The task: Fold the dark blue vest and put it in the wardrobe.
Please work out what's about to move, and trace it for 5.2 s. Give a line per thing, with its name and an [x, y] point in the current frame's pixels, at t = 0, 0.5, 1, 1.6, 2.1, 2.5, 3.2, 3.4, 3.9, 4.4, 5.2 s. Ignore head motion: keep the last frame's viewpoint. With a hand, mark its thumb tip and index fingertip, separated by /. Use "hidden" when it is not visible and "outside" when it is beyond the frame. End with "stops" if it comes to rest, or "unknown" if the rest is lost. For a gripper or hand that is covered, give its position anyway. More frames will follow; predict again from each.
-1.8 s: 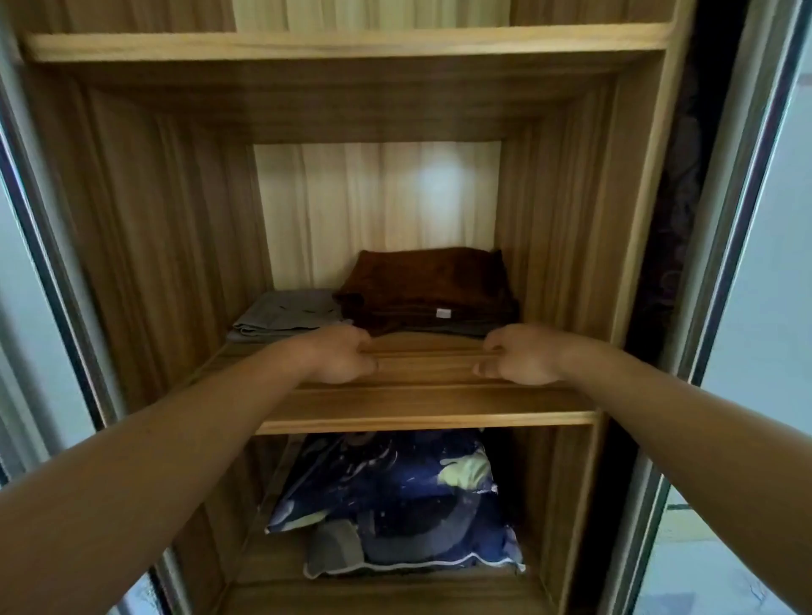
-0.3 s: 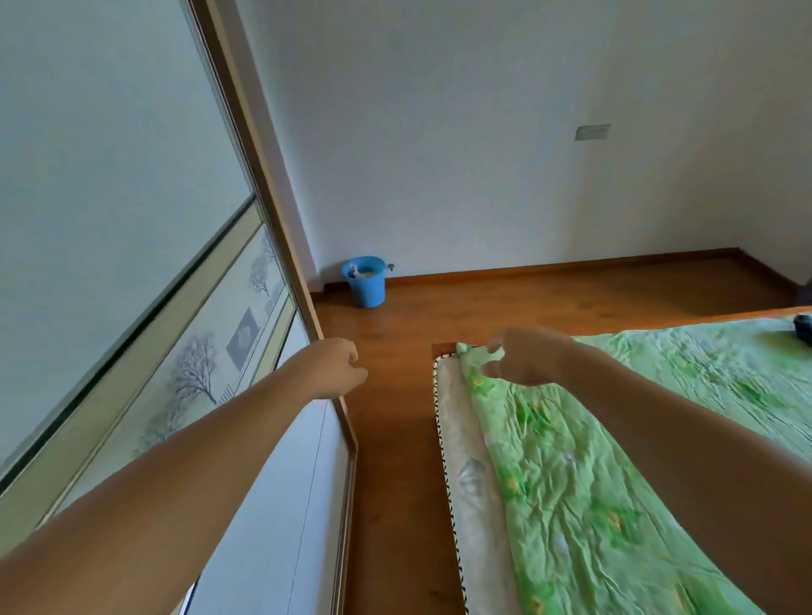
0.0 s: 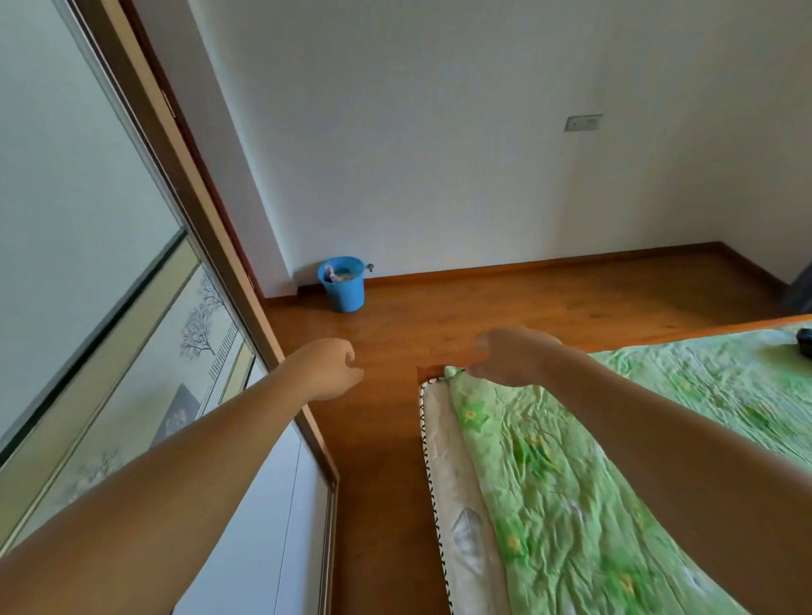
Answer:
dark blue and grey vest: [806, 342] [806, 342] [806, 342] [806, 342] [806, 342] [806, 342] [806, 342] [806, 342] [806, 342] outside outside
left hand: [364, 368]/[352, 352] [401, 259]/[397, 255] [439, 214]/[440, 211] [461, 177]/[464, 177] [531, 171]/[537, 173] [626, 167]/[635, 168] [778, 192]/[783, 197] outside outside outside outside
right hand: [464, 366]/[471, 345] [468, 262]/[478, 256] [488, 215]/[499, 215] [496, 185]/[509, 190] [553, 190]/[566, 197] [651, 188]/[663, 197] [787, 216]/[806, 233] outside outside outside outside

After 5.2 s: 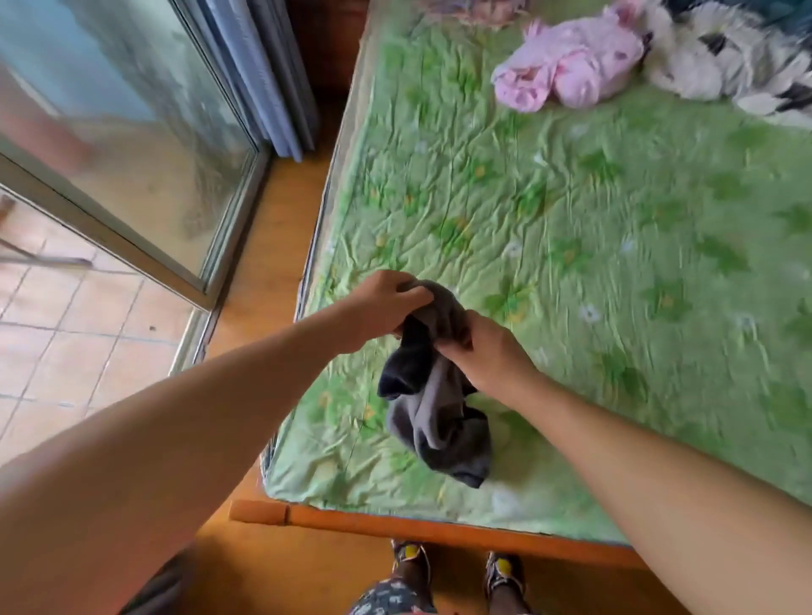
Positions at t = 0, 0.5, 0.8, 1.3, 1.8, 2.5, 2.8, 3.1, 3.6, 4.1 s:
dark blue and grey vest: [431, 387] [635, 220] outside outside outside [702, 287] [750, 308] [733, 266] [795, 88] [655, 277]
left hand: [425, 296]/[418, 311] outside/[659, 47] outside outside unknown
right hand: [437, 341]/[448, 328] [774, 93]/[767, 110] outside outside outside outside outside [779, 172]/[749, 136] [713, 272]/[713, 250] outside

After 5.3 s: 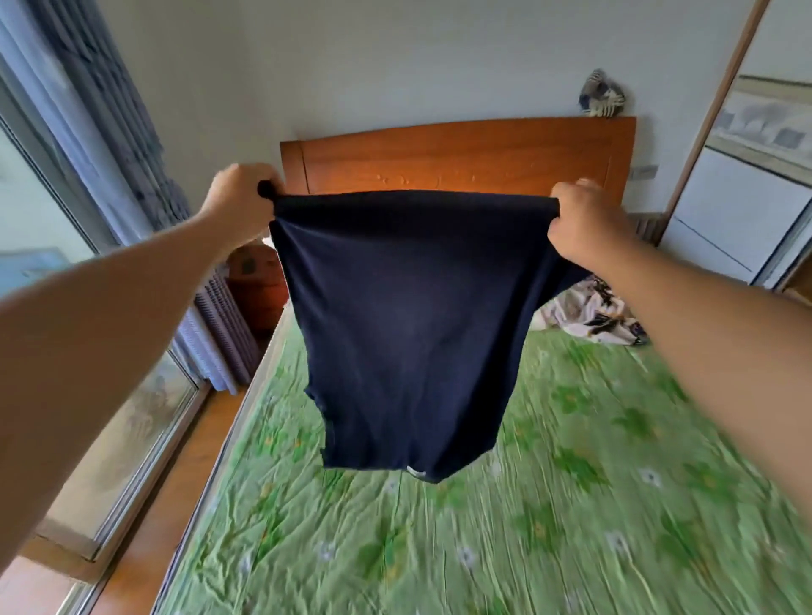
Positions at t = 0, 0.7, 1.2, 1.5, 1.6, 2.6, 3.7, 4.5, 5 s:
dark blue and grey vest: [406, 323] [433, 522] [446, 547] [445, 540] [446, 537] [441, 542] [445, 572] stops
left hand: [256, 207]/[284, 202] [318, 613]/[341, 612] outside outside/[355, 597] [374, 613]/[357, 595] outside outside outside outside
right hand: [565, 220]/[559, 210] outside/[530, 608] outside [437, 586]/[430, 574] [411, 577]/[404, 552] outside outside outside outside

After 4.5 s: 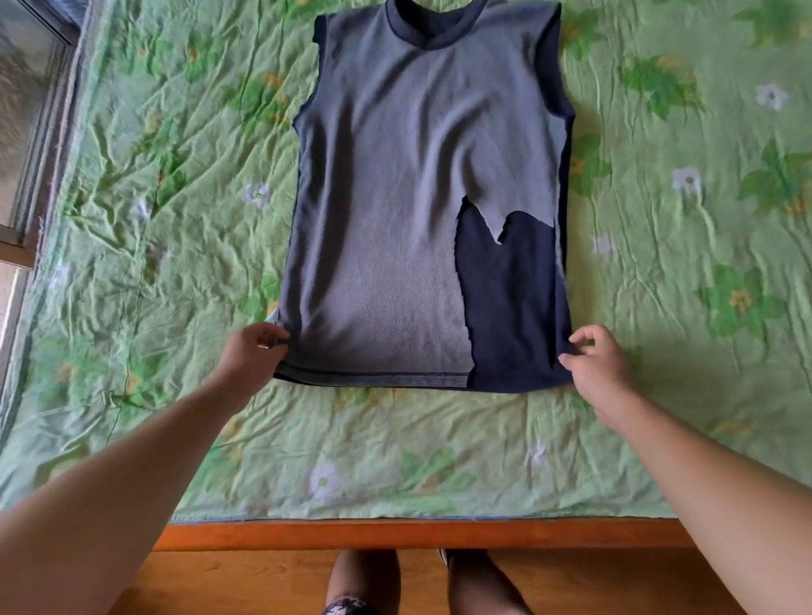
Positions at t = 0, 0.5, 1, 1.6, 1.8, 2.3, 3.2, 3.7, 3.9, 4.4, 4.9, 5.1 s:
dark blue and grey vest: [428, 209] [429, 208] [423, 157] [430, 110] [431, 111] [454, 271] [456, 257] [460, 246] [463, 247] [461, 239] stops
left hand: [283, 351]/[287, 340] [289, 388]/[294, 364] [257, 232]/[262, 234] [344, 204]/[358, 161] [336, 207]/[353, 183] [368, 366]/[374, 338] [338, 178]/[338, 176] [404, 243]/[403, 201] [403, 242]/[399, 204] [398, 240]/[394, 202] [375, 271]/[363, 236] [369, 280]/[359, 241]
right hand: [561, 358]/[567, 345] [577, 368]/[588, 344] [603, 251]/[592, 244] [496, 202]/[479, 181] [499, 196]/[488, 192] [498, 376]/[509, 366] [475, 182]/[484, 170] [514, 217]/[520, 186] [557, 193]/[562, 171] [543, 162]/[565, 121] [549, 261]/[574, 231] [560, 236]/[570, 255]

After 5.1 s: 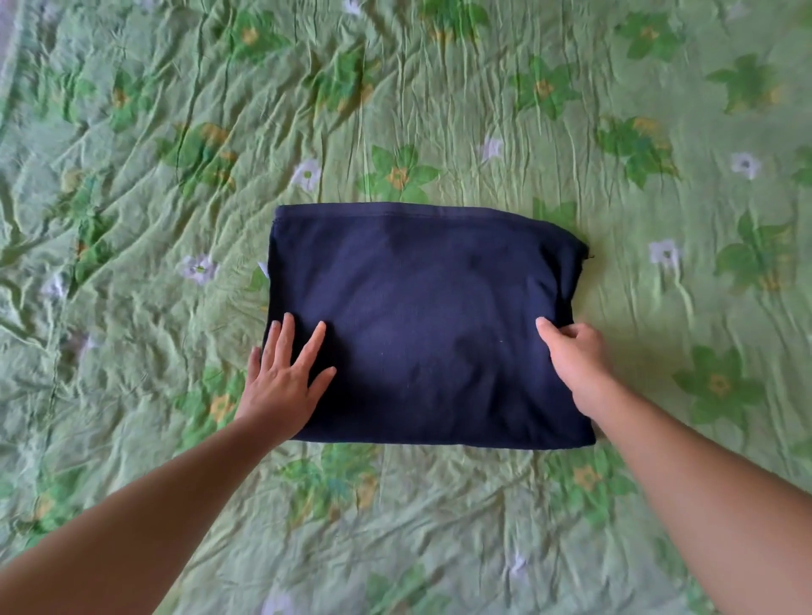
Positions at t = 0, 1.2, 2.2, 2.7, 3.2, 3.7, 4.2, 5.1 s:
dark blue and grey vest: [425, 325] [431, 327] [406, 341] [402, 360] [505, 324] [506, 334] [494, 322] [475, 346]
left hand: [329, 368]/[318, 322] [353, 315]/[342, 265] [290, 387]/[259, 371] [332, 419]/[320, 401] [575, 436]/[567, 411] [495, 418]/[507, 444] [397, 362]/[401, 343] [438, 354]/[418, 309]
right hand: [538, 320]/[548, 337] [494, 281]/[508, 237] [360, 279]/[332, 258] [321, 273]/[315, 266] [564, 273]/[553, 274] [499, 253]/[515, 207] [565, 264]/[567, 253] [485, 337]/[484, 288]

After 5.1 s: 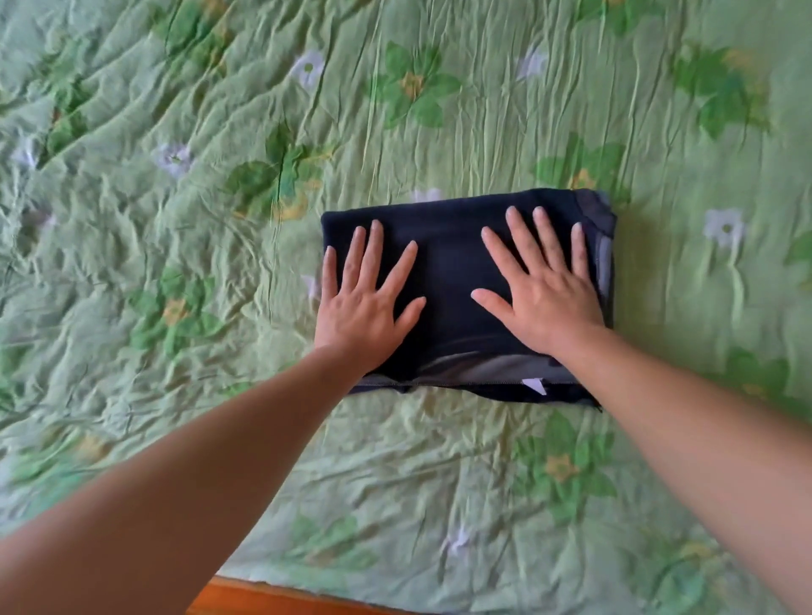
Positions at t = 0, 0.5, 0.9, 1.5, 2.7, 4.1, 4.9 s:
dark blue and grey vest: [463, 298] [467, 296] [474, 311] hidden hidden hidden hidden
left hand: [418, 299]/[405, 244] [364, 302]/[363, 262] [373, 311]/[378, 262] unknown
right hand: [477, 290]/[488, 233] [562, 300]/[561, 271] [578, 318]/[564, 277] unknown

